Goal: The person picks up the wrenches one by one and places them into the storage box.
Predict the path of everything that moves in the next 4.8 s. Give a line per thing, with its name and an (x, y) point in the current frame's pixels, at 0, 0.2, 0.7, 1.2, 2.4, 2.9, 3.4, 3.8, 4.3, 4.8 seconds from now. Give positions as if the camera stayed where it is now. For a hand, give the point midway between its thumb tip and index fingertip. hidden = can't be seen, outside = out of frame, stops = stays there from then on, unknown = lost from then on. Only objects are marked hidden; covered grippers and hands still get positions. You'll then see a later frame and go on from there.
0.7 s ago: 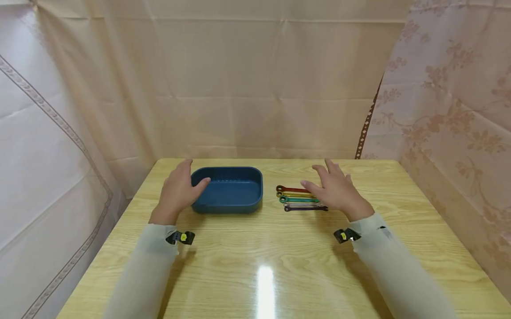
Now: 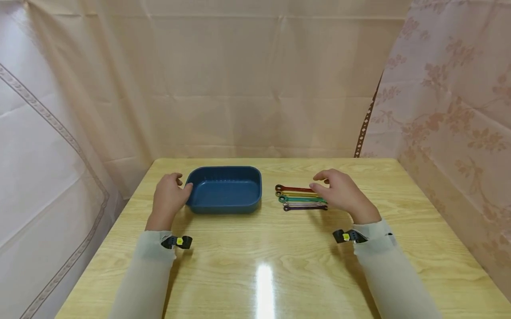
purple wrench: (305, 207) (305, 207) (305, 207) (305, 207) (305, 208) (306, 207) (306, 206) (305, 205) (303, 204) (301, 194)
right hand: (312, 182) (314, 183) (322, 193) (327, 202) (323, 208) (325, 209) (324, 210) (324, 210) (321, 207) (320, 198)

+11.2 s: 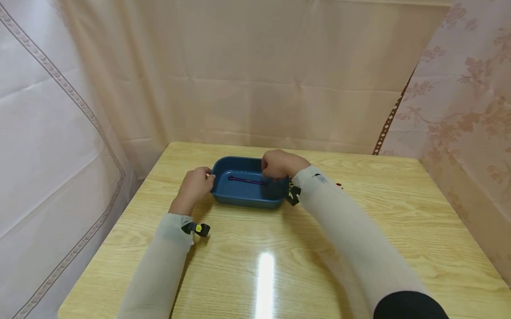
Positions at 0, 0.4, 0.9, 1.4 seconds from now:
right hand: (264, 176) (271, 173) (286, 170) (302, 177)

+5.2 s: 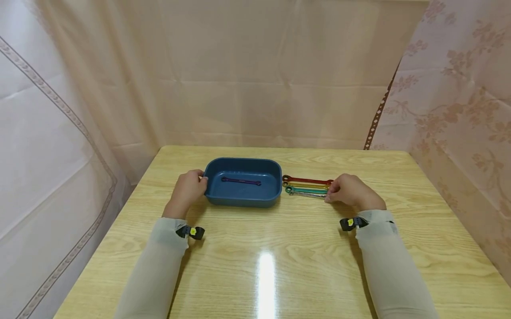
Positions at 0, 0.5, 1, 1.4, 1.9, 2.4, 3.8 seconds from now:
silver wrench: (309, 196) (309, 196) (308, 195) (308, 194) (307, 193) (307, 187) (278, 166)
right hand: (327, 199) (326, 200) (326, 197) (326, 194) (325, 191) (325, 184) (295, 165)

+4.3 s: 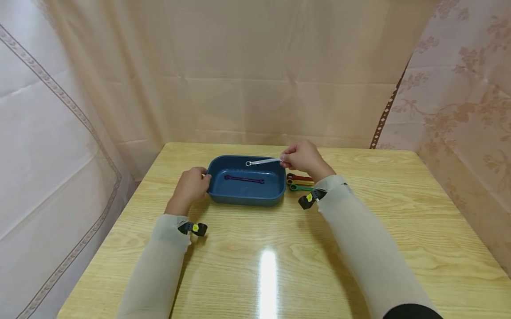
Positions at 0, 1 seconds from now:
silver wrench: (266, 161) (245, 168)
right hand: (281, 159) (258, 165)

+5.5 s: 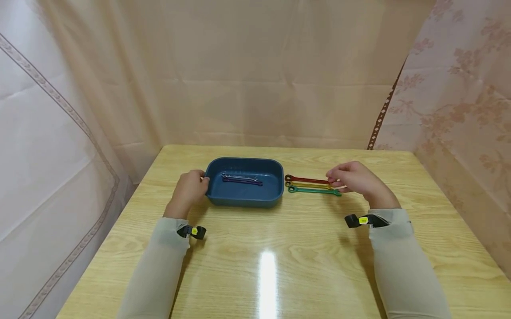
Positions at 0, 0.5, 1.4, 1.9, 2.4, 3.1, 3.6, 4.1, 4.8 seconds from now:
right hand: (328, 173) (334, 177) (339, 185) (336, 191) (337, 193) (338, 198) stops

